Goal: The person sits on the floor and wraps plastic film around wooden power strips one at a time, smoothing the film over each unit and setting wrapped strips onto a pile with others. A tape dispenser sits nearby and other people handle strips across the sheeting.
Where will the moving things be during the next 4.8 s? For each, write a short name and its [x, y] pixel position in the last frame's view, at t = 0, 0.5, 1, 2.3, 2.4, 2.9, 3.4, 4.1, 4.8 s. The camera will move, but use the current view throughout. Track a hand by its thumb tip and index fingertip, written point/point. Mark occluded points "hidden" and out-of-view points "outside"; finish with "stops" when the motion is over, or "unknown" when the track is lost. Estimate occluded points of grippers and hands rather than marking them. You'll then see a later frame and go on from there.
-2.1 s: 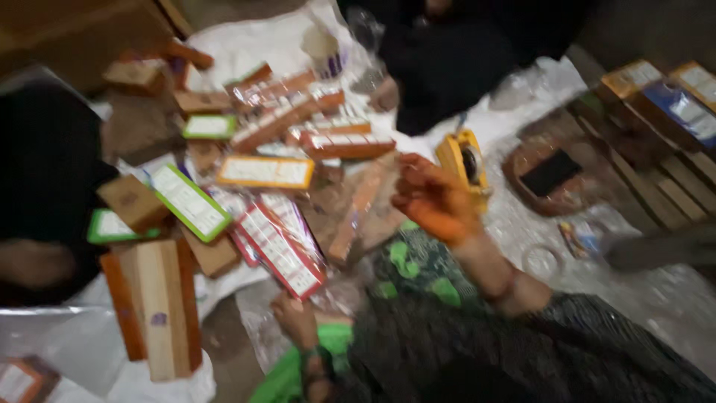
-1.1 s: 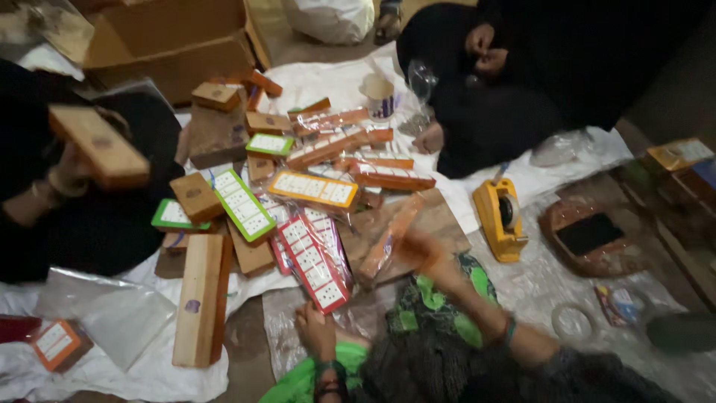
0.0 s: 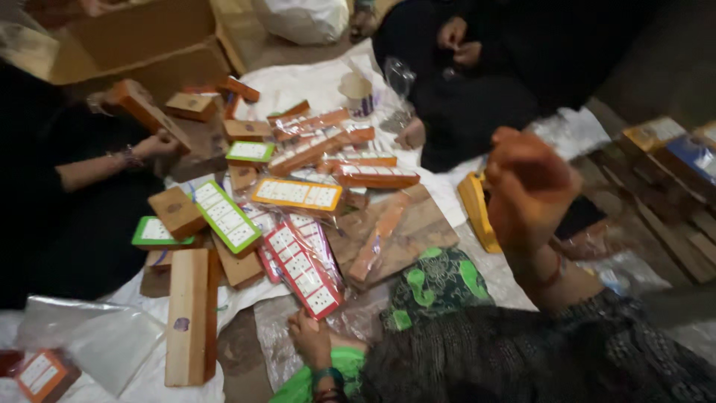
red-faced wooden power strip in plastic film: [379, 237] [379, 237] [372, 267] [387, 224] [390, 221] [389, 224] [401, 236] [367, 256] [374, 248]
left hand: [323, 314]/[300, 303] [353, 301]/[321, 289] [373, 296]/[354, 274] [381, 264]/[360, 250] [381, 263]/[367, 248] [383, 264]/[379, 250] [396, 270]/[388, 248] [349, 246]/[342, 251] [364, 244]/[356, 237]
right hand: [502, 165]/[509, 154] [526, 177]/[527, 174] [513, 217]/[518, 207] [391, 252]/[388, 248] [388, 252]/[389, 244] [382, 258]/[389, 246] [393, 239]/[392, 224] [380, 283]/[382, 254] [395, 256]/[371, 227]

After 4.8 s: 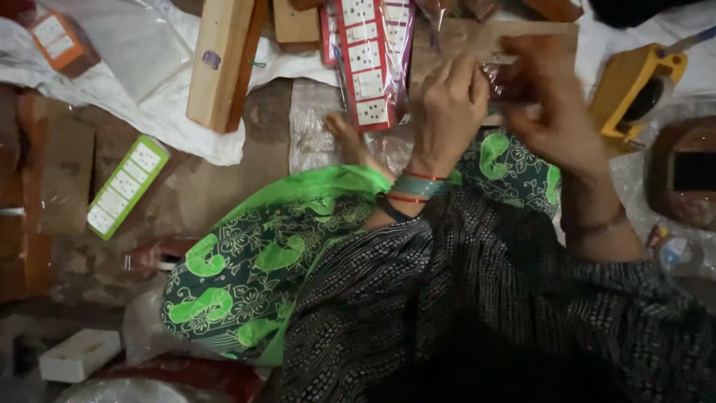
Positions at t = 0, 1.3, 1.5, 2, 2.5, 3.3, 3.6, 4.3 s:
red-faced wooden power strip in plastic film: [498, 82] [488, 75] [536, 82] [504, 98] [543, 118] [526, 96] [488, 64] [468, 45]
left hand: [476, 68]/[472, 53] [481, 103]/[472, 74] [522, 108]/[519, 81] [480, 102]/[475, 74] [516, 118]/[498, 64] [497, 97]/[499, 66] [481, 91]/[441, 37] [469, 65]/[465, 33]
right hand: [509, 107]/[512, 47] [665, 95]/[670, 91] [634, 130]/[639, 127] [629, 158]/[630, 161] unknown

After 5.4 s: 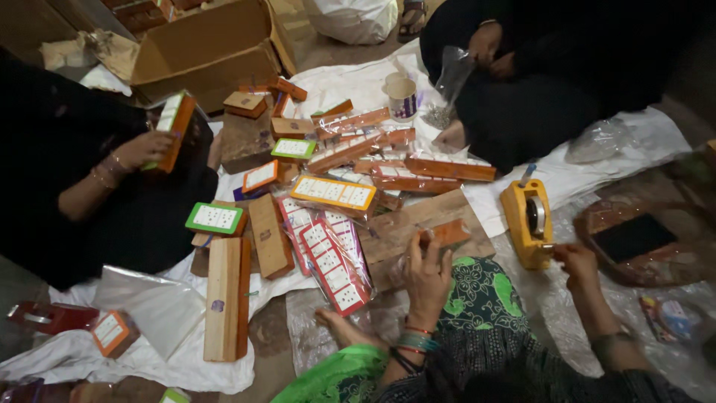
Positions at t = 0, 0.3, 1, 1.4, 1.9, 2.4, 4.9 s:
red-faced wooden power strip in plastic film: [440, 238] [431, 238] [446, 250] [449, 249] [454, 251] [412, 248] outside
left hand: [448, 253]/[438, 235] [438, 246]/[428, 232] [455, 257]/[419, 231] [449, 257]/[440, 236] [451, 261]/[433, 238] [432, 258]/[399, 236] [376, 336]/[354, 318]
right hand: [548, 236]/[545, 234] [536, 247]/[528, 245] [450, 251]/[449, 242] [451, 244]/[450, 234] [450, 249]/[456, 235] [459, 257]/[455, 240] unknown

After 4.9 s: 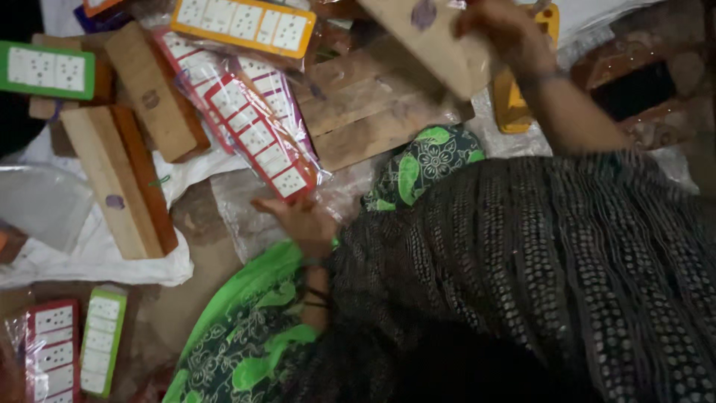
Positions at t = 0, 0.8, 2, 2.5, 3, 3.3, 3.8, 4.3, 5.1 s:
long wooden power strip in clear plastic sleeve: hidden [425, 162] [426, 132] [401, 119] [425, 96] [463, 127] [447, 125] [398, 94] [398, 97]
left hand: [327, 205]/[301, 189] [415, 189]/[380, 167] [426, 152]/[413, 105] [378, 143]/[364, 114] [346, 155]/[340, 157] [400, 155]/[385, 133] [376, 156]/[371, 147] [346, 115]/[346, 108] [352, 121]/[351, 112]

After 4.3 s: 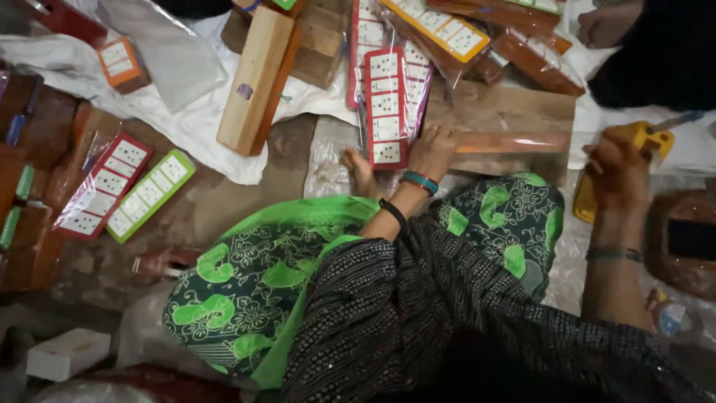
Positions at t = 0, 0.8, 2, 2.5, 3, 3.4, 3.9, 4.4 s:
long wooden power strip in clear plastic sleeve: [503, 146] [502, 148] [512, 142] [511, 135] [501, 135] [486, 146] [485, 148] [492, 143]
left hand: [450, 139]/[454, 134] [454, 145]/[457, 138] [479, 132]/[485, 114] [489, 133]/[495, 116] [466, 151]/[471, 131] [446, 164]/[453, 148] [435, 170]/[446, 156] [442, 163]/[452, 147]
right hand: [611, 139]/[614, 129] [558, 152]/[555, 149] [545, 138]/[553, 130] unknown

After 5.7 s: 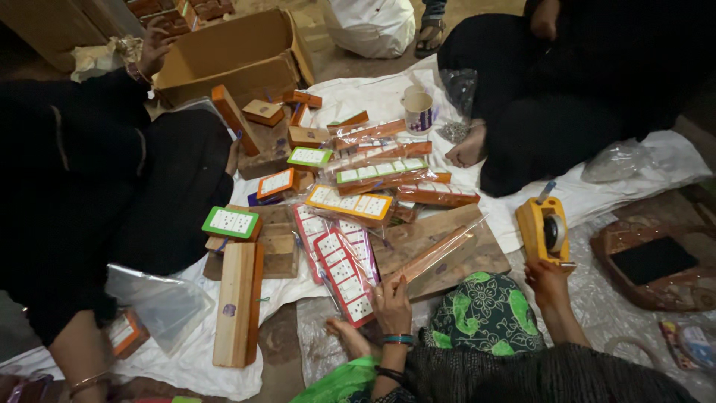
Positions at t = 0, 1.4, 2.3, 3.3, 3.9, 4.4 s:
left hand: [403, 285]/[403, 272] [412, 295]/[416, 277] [415, 285]/[401, 269] [420, 287]/[403, 270] [418, 295]/[399, 276] [421, 294]/[400, 275]
right hand: [528, 255]/[527, 253] [420, 279]/[429, 269] [426, 281]/[428, 266] [448, 275]/[423, 244] [404, 132]/[402, 107] [400, 127]/[402, 107]

